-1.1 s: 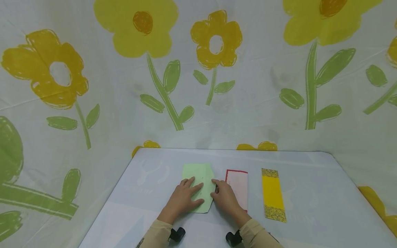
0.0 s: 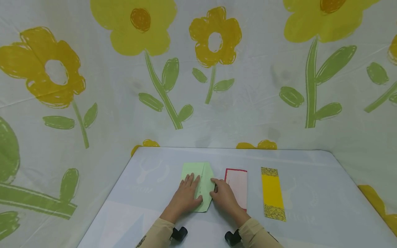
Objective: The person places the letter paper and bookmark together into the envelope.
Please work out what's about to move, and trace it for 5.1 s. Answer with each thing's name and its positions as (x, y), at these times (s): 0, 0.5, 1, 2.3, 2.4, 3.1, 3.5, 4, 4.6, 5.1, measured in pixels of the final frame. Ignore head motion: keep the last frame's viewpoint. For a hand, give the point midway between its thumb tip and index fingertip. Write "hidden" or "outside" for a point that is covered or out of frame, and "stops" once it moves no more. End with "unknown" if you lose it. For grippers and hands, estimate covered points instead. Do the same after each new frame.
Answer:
left hand: (199, 187) (201, 188) (201, 188) (203, 193) stops

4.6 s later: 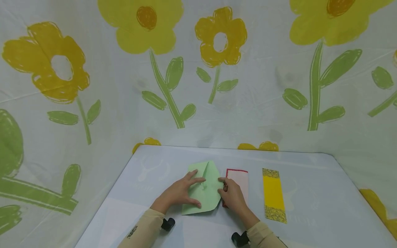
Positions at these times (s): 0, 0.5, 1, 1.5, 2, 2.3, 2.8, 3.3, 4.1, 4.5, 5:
red-bordered folded letter paper: (240, 183) (240, 183) (240, 183) (240, 183) (240, 183) (240, 183) (240, 183) (240, 183) (240, 183) (236, 190) (234, 191)
right hand: (218, 186) (218, 187) (218, 187) (220, 187) (222, 185) (225, 183) (232, 182) (237, 181) (244, 184) stops

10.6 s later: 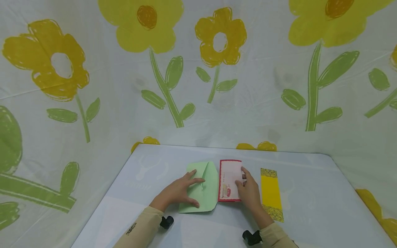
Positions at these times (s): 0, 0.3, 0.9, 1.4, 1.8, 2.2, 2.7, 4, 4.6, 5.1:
red-bordered folded letter paper: (230, 180) (229, 181) (226, 181) (223, 183) (221, 183) (219, 184) (217, 185) (213, 187) stops
right hand: (238, 175) (236, 175) (233, 176) (230, 177) (228, 177) (226, 178) (224, 179) (216, 181) stops

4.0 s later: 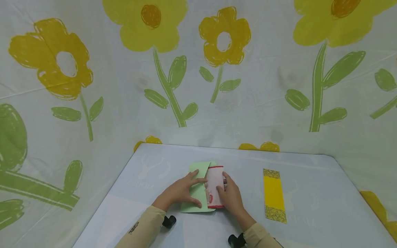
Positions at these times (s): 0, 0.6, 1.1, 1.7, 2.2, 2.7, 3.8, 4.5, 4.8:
red-bordered folded letter paper: (215, 187) (214, 187) (213, 187) (212, 187) (211, 187) (209, 187) (208, 186) stops
right hand: (219, 181) (218, 182) (217, 182) (216, 182) (216, 183) (212, 183) (210, 184) stops

